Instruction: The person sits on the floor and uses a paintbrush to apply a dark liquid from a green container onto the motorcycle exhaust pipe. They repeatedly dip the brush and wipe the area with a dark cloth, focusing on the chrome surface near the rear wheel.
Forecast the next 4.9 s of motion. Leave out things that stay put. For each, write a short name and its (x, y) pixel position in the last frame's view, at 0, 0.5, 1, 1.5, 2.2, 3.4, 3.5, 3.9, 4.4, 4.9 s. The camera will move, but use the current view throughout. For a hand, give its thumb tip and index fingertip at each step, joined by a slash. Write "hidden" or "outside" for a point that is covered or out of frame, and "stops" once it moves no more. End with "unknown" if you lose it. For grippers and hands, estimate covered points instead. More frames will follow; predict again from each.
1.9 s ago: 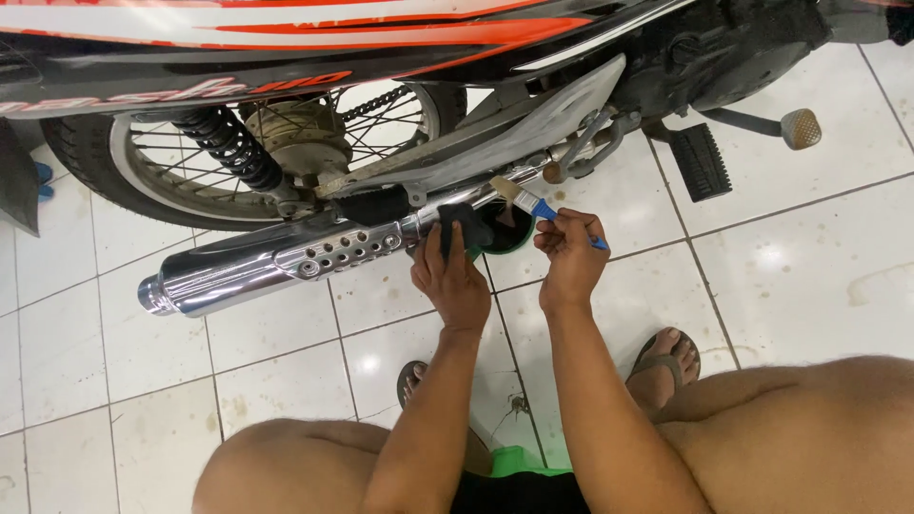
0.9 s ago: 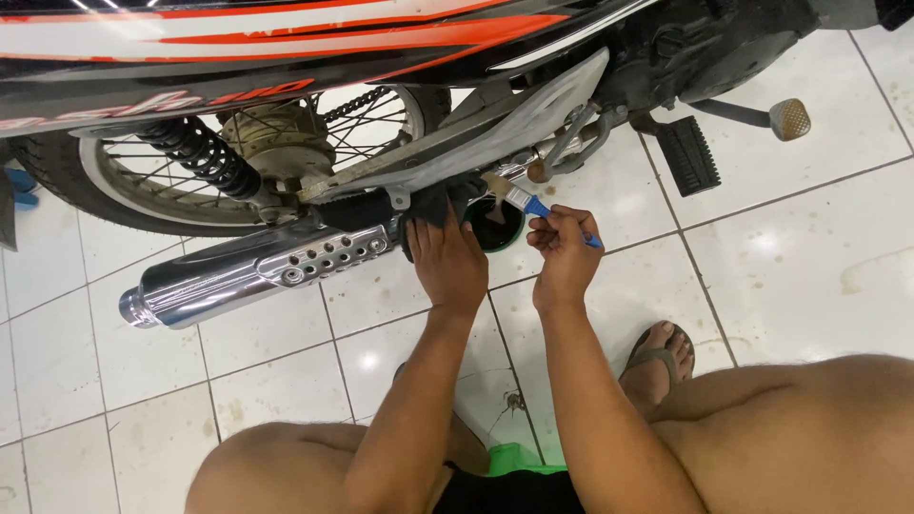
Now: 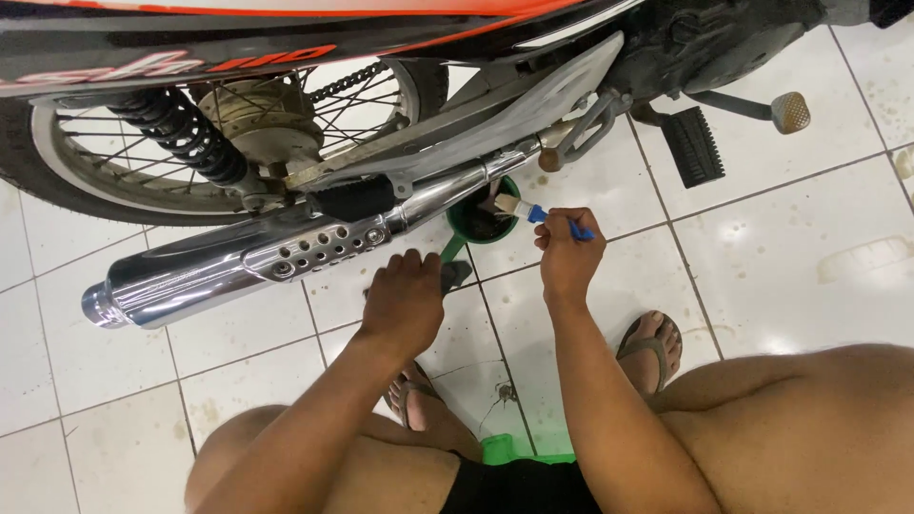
blue-handled paintbrush: (538, 216) (492, 228) (506, 214) (514, 229) (491, 141) (489, 124) (481, 130) (461, 138) (510, 107) (526, 107)
dark cloth: (448, 276) (428, 267) (416, 252) (419, 247) (435, 260) (431, 244) (433, 244) (431, 237) stops
left hand: (431, 288)/(432, 277) (418, 291)/(409, 275) (413, 279)/(396, 266) (417, 269)/(403, 260) (441, 241)/(436, 237) (431, 227)/(425, 210) (434, 229)/(430, 214) (431, 221)/(428, 210) stops
right hand: (550, 218)/(547, 216) (486, 231)/(485, 231) (495, 214)/(495, 225) (513, 229)/(510, 230) (488, 149)/(487, 133) (489, 138)/(486, 124) (481, 144)/(474, 130) (462, 151)/(453, 136) (507, 132)/(508, 110) (525, 121)/(526, 104)

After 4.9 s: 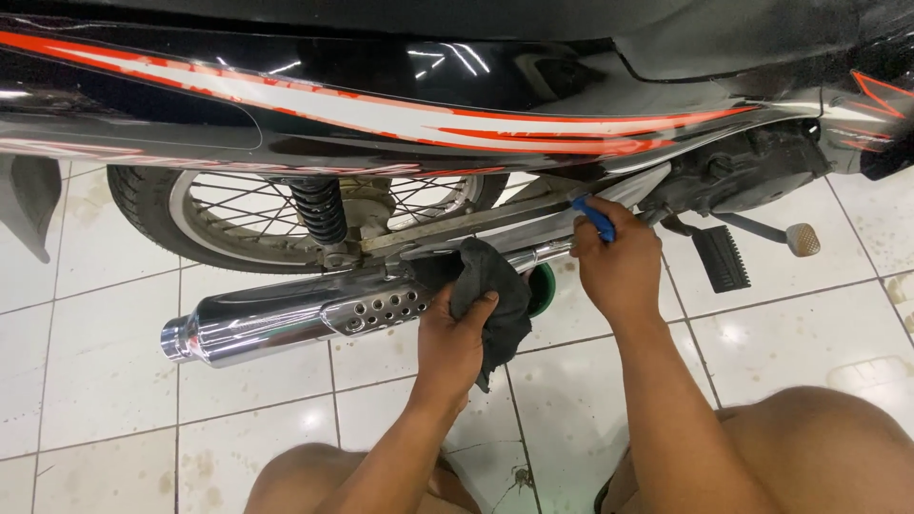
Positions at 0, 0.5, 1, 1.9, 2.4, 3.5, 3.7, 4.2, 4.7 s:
blue-handled paintbrush: (586, 208) (578, 213) (588, 205) (527, 214) (508, 215) (509, 224) (523, 215) (573, 198) (535, 226)
left hand: (502, 289)/(496, 282) (504, 289)/(497, 281) (488, 280)/(479, 269) (512, 315)/(505, 300) (503, 322)/(500, 308) (498, 305)/(493, 297) (491, 304)/(485, 298) (497, 304)/(491, 295) (500, 303)/(494, 292)
right hand: (585, 220)/(584, 206) (579, 228)/(575, 212) (593, 209)/(591, 204) (535, 213)/(527, 211) (515, 215)/(505, 213) (520, 222)/(508, 222) (534, 215)/(524, 212) (575, 201)/(565, 201) (529, 236)/(527, 233)

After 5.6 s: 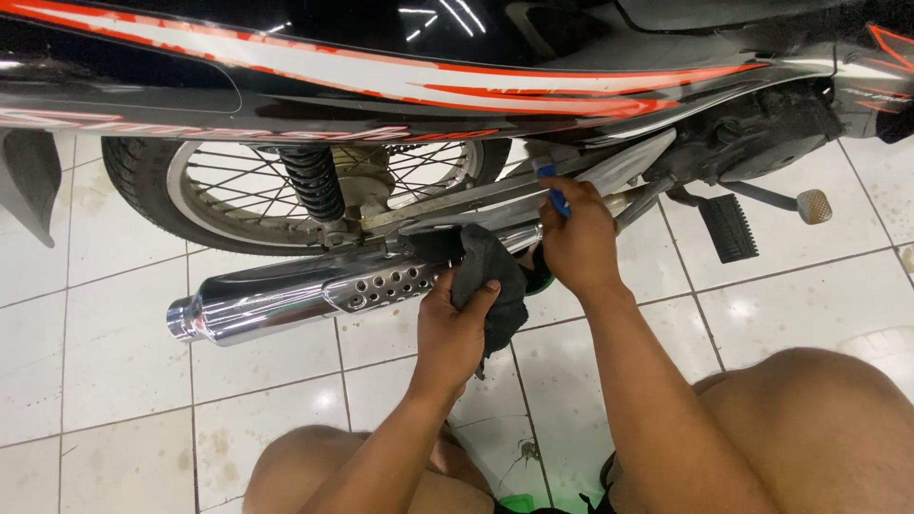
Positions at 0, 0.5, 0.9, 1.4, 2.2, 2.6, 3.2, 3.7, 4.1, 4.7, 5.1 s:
blue-handled paintbrush: (550, 180) (533, 194) (500, 207) (519, 191) (500, 200) (438, 188) (393, 207) (386, 211) (398, 204) (372, 217) (382, 200)
dark cloth: (491, 287) (506, 297) (500, 295) (499, 292) (469, 306) (339, 313) (310, 264) (319, 263) (324, 266) stops
left hand: (496, 279)/(490, 271) (507, 296)/(502, 285) (504, 293)/(499, 280) (506, 289)/(501, 281) (474, 306)/(472, 305) (331, 301)/(325, 307) (293, 253)/(299, 264) (303, 256)/(308, 263) (310, 256)/(313, 261) (319, 257)/(319, 258) (321, 257)/(319, 256)
right hand: (548, 204)/(542, 185) (541, 189)/(538, 192) (504, 206)/(499, 205) (530, 196)/(523, 194) (505, 195)/(503, 196) (443, 185)/(443, 184) (403, 209)/(397, 206) (391, 214)/(382, 210) (394, 214)/(394, 209) (365, 229)/(366, 219) (382, 199)/(378, 198)

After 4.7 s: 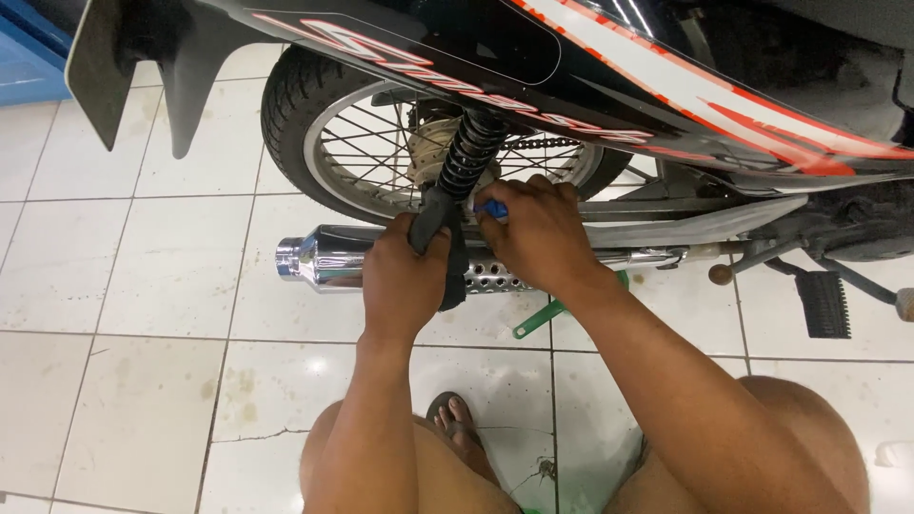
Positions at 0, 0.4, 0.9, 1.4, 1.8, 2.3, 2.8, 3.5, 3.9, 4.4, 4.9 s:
blue-handled paintbrush: (490, 207) (505, 193) (572, 178) (603, 171) (610, 183) (595, 201) (631, 212) (627, 211) (644, 228) (655, 245) (660, 254)
dark cloth: (441, 243) (441, 242) (442, 243) (450, 249) (461, 254) (476, 260) (485, 274) (464, 253) (492, 214) (488, 216) (591, 184)
left hand: (438, 232)/(432, 233) (439, 232)/(432, 231) (438, 234)/(429, 230) (449, 240)/(436, 235) (460, 244)/(447, 239) (475, 250)/(464, 248) (484, 263)/(471, 262) (465, 242)/(446, 233) (469, 231)/(477, 195) (470, 242)/(466, 205) (582, 176)/(584, 168)
right hand: (482, 217)/(482, 207) (508, 193)/(500, 190) (560, 181)/(563, 181) (587, 172)/(592, 174) (601, 188)/(599, 191) (607, 210)/(591, 204) (642, 222)/(630, 210) (634, 215)/(623, 209) (655, 242)/(651, 225) (668, 262)/(655, 246) (674, 266)/(664, 258)

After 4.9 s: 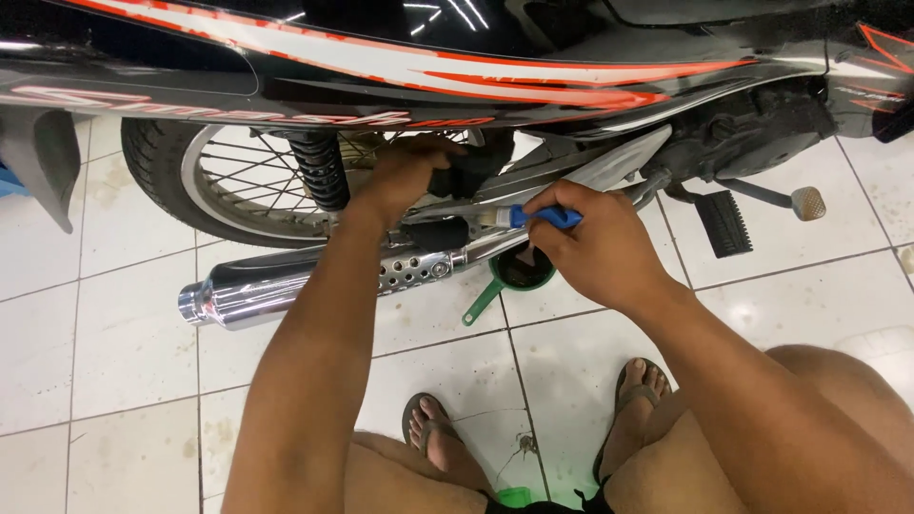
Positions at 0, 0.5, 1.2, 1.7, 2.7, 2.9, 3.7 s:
blue-handled paintbrush: (524, 217) (515, 208) (534, 204) (532, 201) (540, 213) (594, 191) (587, 210)
dark cloth: (468, 164) (453, 192) (413, 207) (443, 201) hidden hidden (521, 207)
left hand: (454, 158)/(461, 151) (442, 190)/(424, 182) (429, 189)/(419, 179) (434, 195)/(419, 185) unknown
right hand: (538, 225)/(529, 220) (529, 216)/(515, 208) (541, 209)/(534, 199) (545, 208)/(536, 202) (552, 221)/(541, 213) (601, 197)/(588, 186) (589, 214)/(584, 216)

